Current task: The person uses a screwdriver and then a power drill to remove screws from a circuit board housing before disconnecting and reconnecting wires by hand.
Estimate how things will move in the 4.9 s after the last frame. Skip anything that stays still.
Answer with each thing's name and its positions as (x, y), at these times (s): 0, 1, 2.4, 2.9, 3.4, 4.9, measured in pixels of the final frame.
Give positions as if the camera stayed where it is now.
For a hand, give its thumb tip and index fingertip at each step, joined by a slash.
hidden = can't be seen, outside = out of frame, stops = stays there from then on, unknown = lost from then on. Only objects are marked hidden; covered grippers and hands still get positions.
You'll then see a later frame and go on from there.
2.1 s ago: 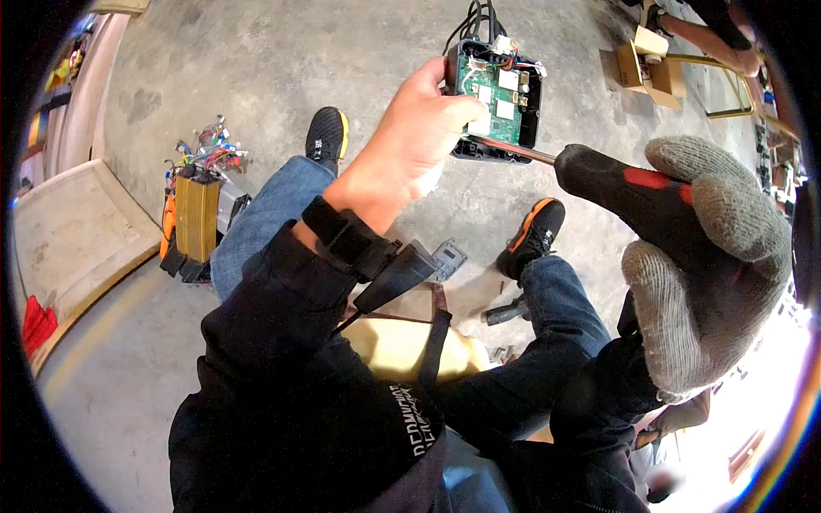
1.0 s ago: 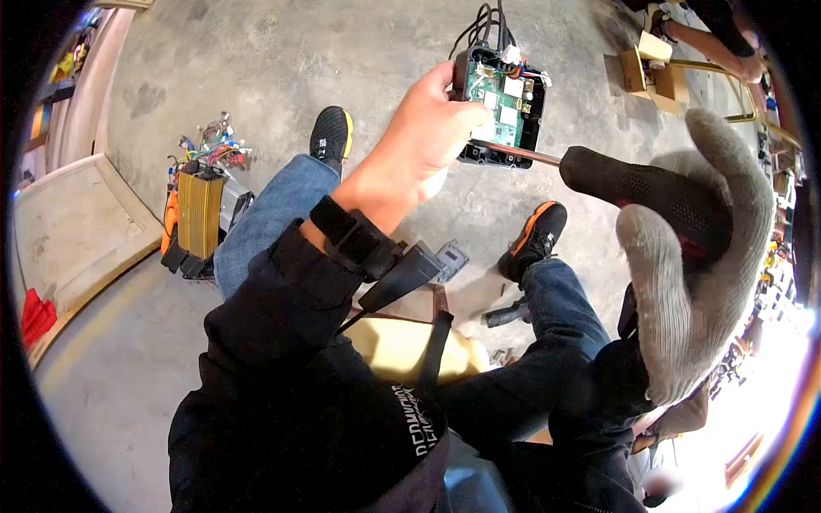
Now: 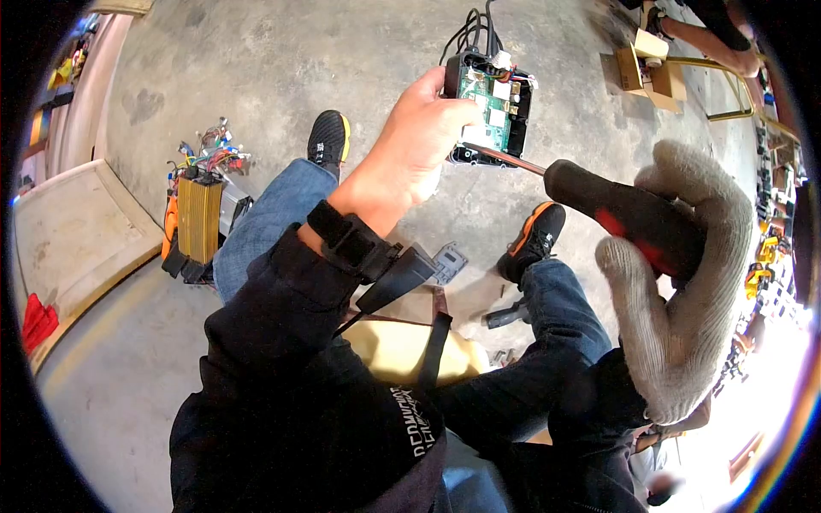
black and red screwdriver: (590, 192) (594, 185) (598, 178) (598, 182) (594, 186) (605, 184)
right hand: (613, 245)/(673, 137) (627, 209)/(681, 132) (637, 209)/(681, 127) (635, 218)/(677, 132) (633, 230)/(682, 127) (625, 214)/(668, 133)

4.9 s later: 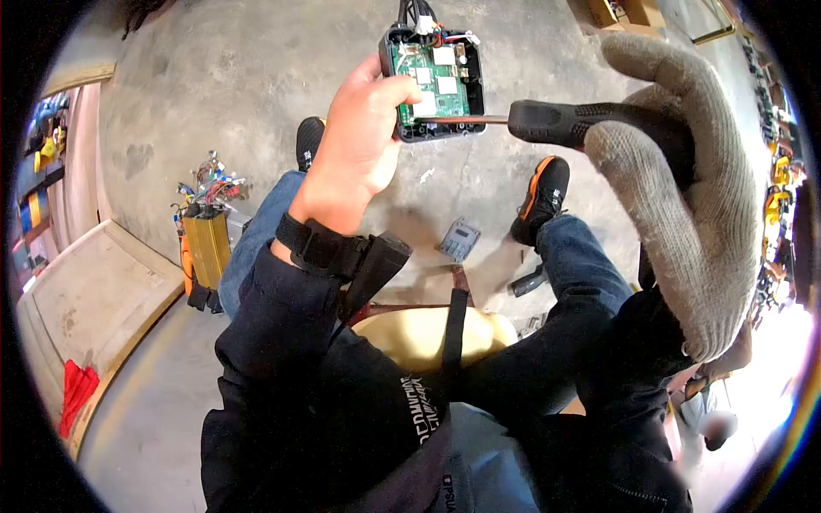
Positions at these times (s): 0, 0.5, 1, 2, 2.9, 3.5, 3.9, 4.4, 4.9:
black circuit board housing with cables: (434, 83) (437, 86) (436, 85) (428, 76) (457, 87) (459, 87) (451, 91) (418, 88) (417, 94)
black and red screwdriver: (558, 124) (559, 125) (552, 118) outside (589, 79) (574, 76) (584, 92) (539, 173) (485, 205)
left hand: (415, 88)/(428, 56) (417, 85)/(428, 53) (417, 88)/(427, 56) (405, 83)/(419, 41) (438, 96)/(445, 45) (443, 97)/(450, 46) (444, 87)/(450, 52) (395, 66)/(410, 44) (393, 79)/(405, 64)
right hand: (590, 154)/(620, 46) (593, 149)/(624, 47) (590, 139)/(622, 43) (721, 53)/(651, 14) (541, 88)/(535, 96) (529, 91)/(518, 90) (536, 101)/(528, 99) (526, 167)/(525, 182) (474, 205)/(481, 209)

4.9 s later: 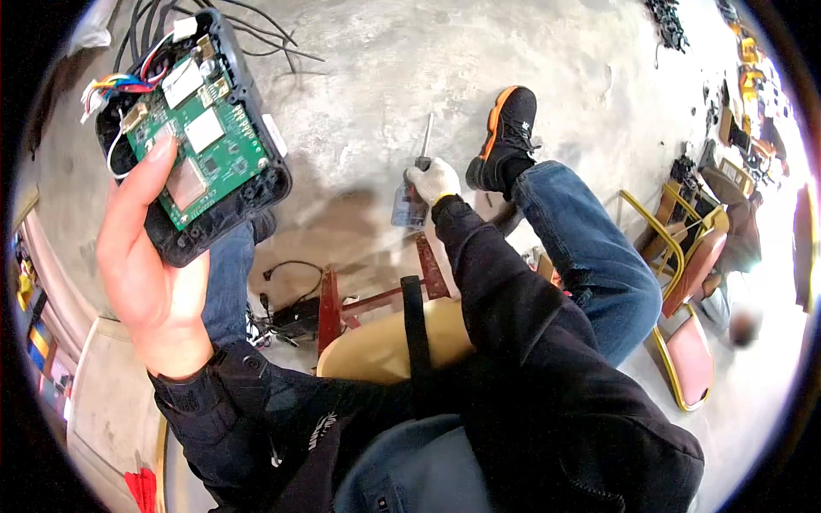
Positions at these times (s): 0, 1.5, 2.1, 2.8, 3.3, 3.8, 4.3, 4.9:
black circuit board housing with cables: (195, 139) (203, 128) (139, 155) (99, 160) (146, 125) (188, 125) (198, 137) (202, 133)
black cordless power drill: (507, 221) (504, 214) (456, 222) outside hidden (391, 151) (348, 182) (346, 144)
left hand: (143, 157)/(163, 110) (156, 133)/(171, 92) (95, 167)/(104, 116) (76, 175)/(75, 115) (119, 128)/(117, 71) (167, 116)/(171, 75) (180, 125)/(179, 85) (186, 132)/(185, 94)
right hand: (411, 167)/(421, 167) (478, 232)/(483, 233) (461, 192)/(447, 197) (372, 512)/(383, 218) (443, 94)/outside (420, 228)/(393, 143) (400, 244)/(380, 188) (402, 218)/(379, 155)

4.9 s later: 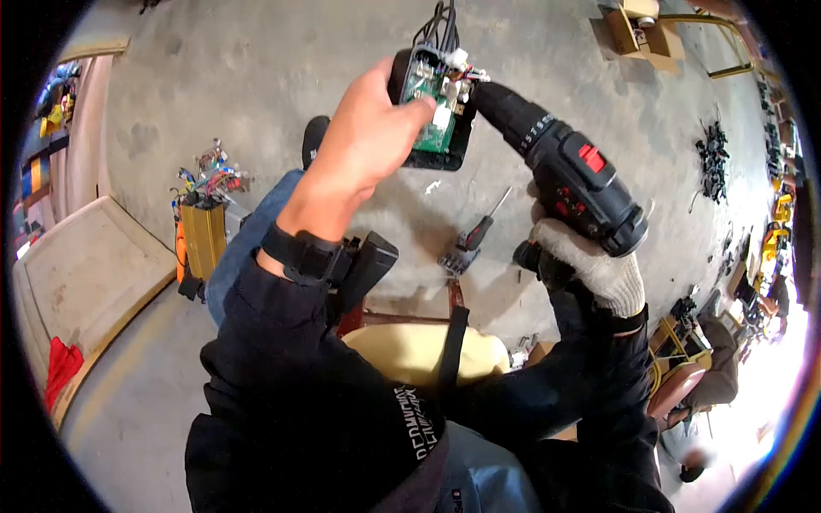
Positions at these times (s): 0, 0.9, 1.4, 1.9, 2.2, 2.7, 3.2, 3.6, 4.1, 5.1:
black circuit board housing with cables: (434, 109) (431, 106) (428, 101) (407, 82) (409, 82) (426, 78) (414, 67) (419, 82) (428, 82) (437, 83)
black cordless power drill: (573, 173) (574, 170) (575, 172) (590, 159) (598, 157) (753, 190) (605, 178) (593, 180) (595, 175) (568, 177)
left hand: (430, 100)/(433, 76) (427, 94)/(425, 73) (422, 89)/(418, 67) (401, 68)/(397, 46) (405, 69)/(399, 46) (422, 61)/(419, 39) (414, 49)/(407, 28) (418, 63)/(414, 42) (434, 63)/(424, 39) (442, 68)/(431, 41)
right hand: (539, 226)/(539, 189) (541, 222)/(545, 181) (539, 226)/(541, 187) (547, 212)/(550, 180) (569, 206)/(571, 168) (730, 191)/(712, 132) (545, 253)/(541, 189) (541, 254)/(532, 200) (543, 240)/(542, 193) (530, 242)/(527, 186)

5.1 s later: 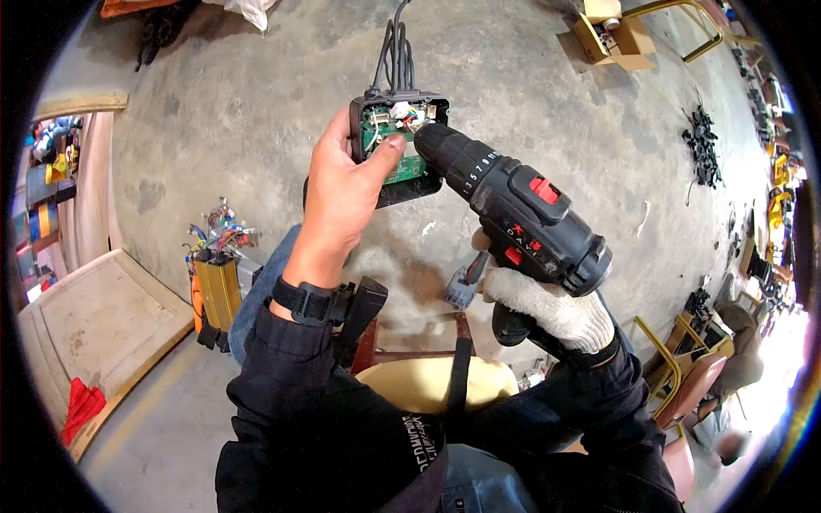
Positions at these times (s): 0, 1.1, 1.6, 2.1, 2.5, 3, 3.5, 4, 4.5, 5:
black cordless power drill: (523, 212) (552, 202) (535, 208) (534, 207) (534, 207) (523, 218) (539, 197) (534, 205) stops
left hand: (400, 132)/(390, 106) (399, 121)/(390, 109) (399, 130)/(389, 115) (396, 131)/(390, 117) (400, 129)/(393, 117) (405, 130)/(390, 122) stops
right hand: (492, 276)/(488, 226) (512, 275)/(504, 227) (502, 276)/(497, 226) (500, 274)/(497, 221) (497, 273)/(496, 220) (488, 279)/(493, 236) (500, 268)/(487, 233) (486, 270)/(486, 228) stops

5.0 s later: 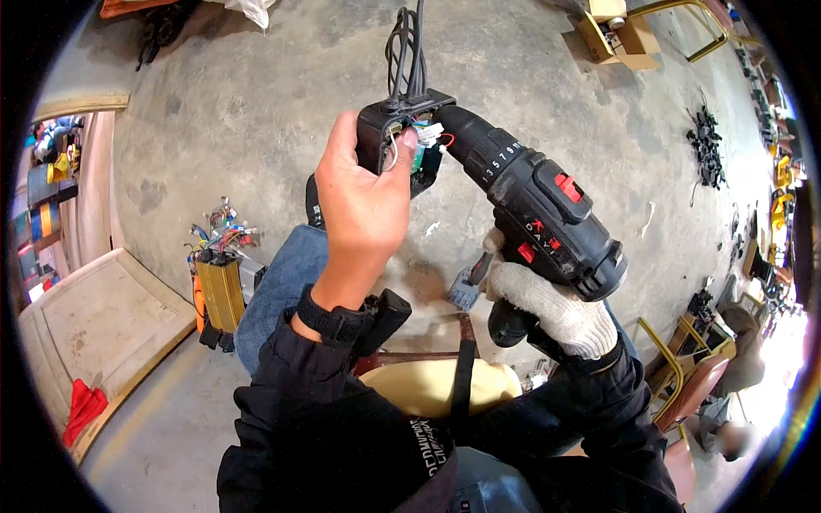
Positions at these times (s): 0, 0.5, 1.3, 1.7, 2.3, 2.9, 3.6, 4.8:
right hand: (497, 272)/(497, 233) (498, 268)/(498, 227) (505, 290)/(498, 239) (497, 281)/(491, 237) (497, 281)/(492, 238) (494, 277)/(493, 233) (495, 280)/(498, 242) (501, 283)/(503, 238)

